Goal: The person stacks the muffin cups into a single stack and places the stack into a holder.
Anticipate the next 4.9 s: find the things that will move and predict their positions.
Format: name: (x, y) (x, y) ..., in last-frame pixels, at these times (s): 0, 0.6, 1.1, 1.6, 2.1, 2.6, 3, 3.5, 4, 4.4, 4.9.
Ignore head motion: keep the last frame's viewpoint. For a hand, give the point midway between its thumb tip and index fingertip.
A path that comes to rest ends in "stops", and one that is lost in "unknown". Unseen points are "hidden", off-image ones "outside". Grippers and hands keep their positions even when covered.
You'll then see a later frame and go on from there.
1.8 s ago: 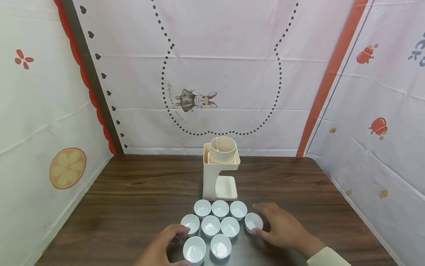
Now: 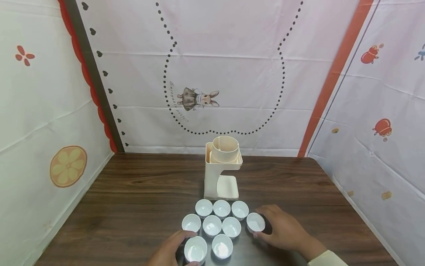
white muffin cup: (256, 222) (257, 219) (249, 219) (240, 221) (231, 225) (222, 229) (216, 233) (208, 237) (202, 241) (198, 244) (196, 248)
right hand: (252, 224) (254, 220) (246, 220) (236, 222) (227, 226) (219, 231) (213, 235) (205, 240) (198, 244) (195, 246) (195, 248)

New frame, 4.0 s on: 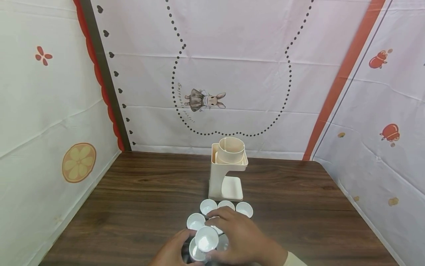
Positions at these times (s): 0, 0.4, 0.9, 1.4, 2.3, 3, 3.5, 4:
white muffin cup: (207, 239) (202, 242) (201, 246) stops
right hand: (203, 242) (200, 243) (199, 246) (205, 246) (222, 248) stops

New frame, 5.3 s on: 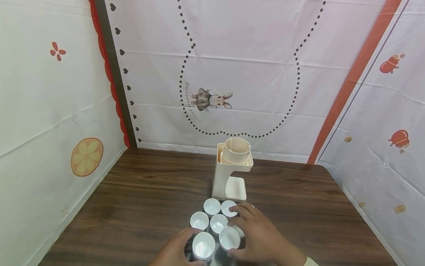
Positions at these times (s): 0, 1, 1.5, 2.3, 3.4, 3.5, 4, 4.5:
white muffin cup: (229, 239) (225, 234) (221, 234) (210, 237) (204, 245) stops
right hand: (227, 241) (222, 237) (218, 237) (208, 239) (205, 242) (206, 241) (216, 237) (227, 235)

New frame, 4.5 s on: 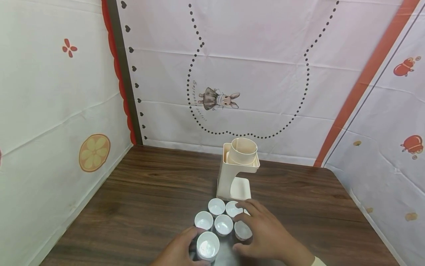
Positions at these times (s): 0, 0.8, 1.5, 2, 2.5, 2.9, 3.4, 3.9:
right hand: (232, 236) (239, 232) (240, 232) (240, 231) (240, 233) (240, 234) (239, 233) (237, 230)

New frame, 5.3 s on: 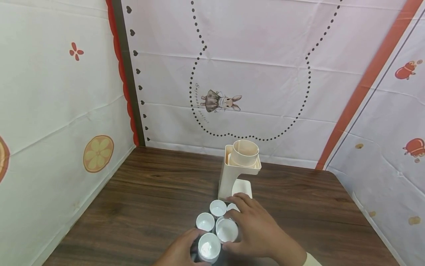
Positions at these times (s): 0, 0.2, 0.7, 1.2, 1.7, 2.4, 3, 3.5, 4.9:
white muffin cup: (227, 231) (224, 231) (220, 234) (213, 237) (211, 241) (209, 247) stops
right hand: (222, 234) (220, 235) (215, 237) (208, 240) (207, 243) (216, 242) (231, 237) (243, 229) (249, 216)

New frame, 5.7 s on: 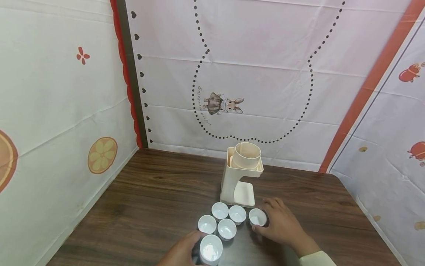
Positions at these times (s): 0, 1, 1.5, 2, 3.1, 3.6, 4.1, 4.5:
white muffin cup: (258, 218) (246, 220) (237, 225) (229, 232) (215, 242) (212, 245) stops
right hand: (253, 218) (241, 222) (233, 227) (224, 235) (212, 244) (209, 245) (212, 242) (222, 231)

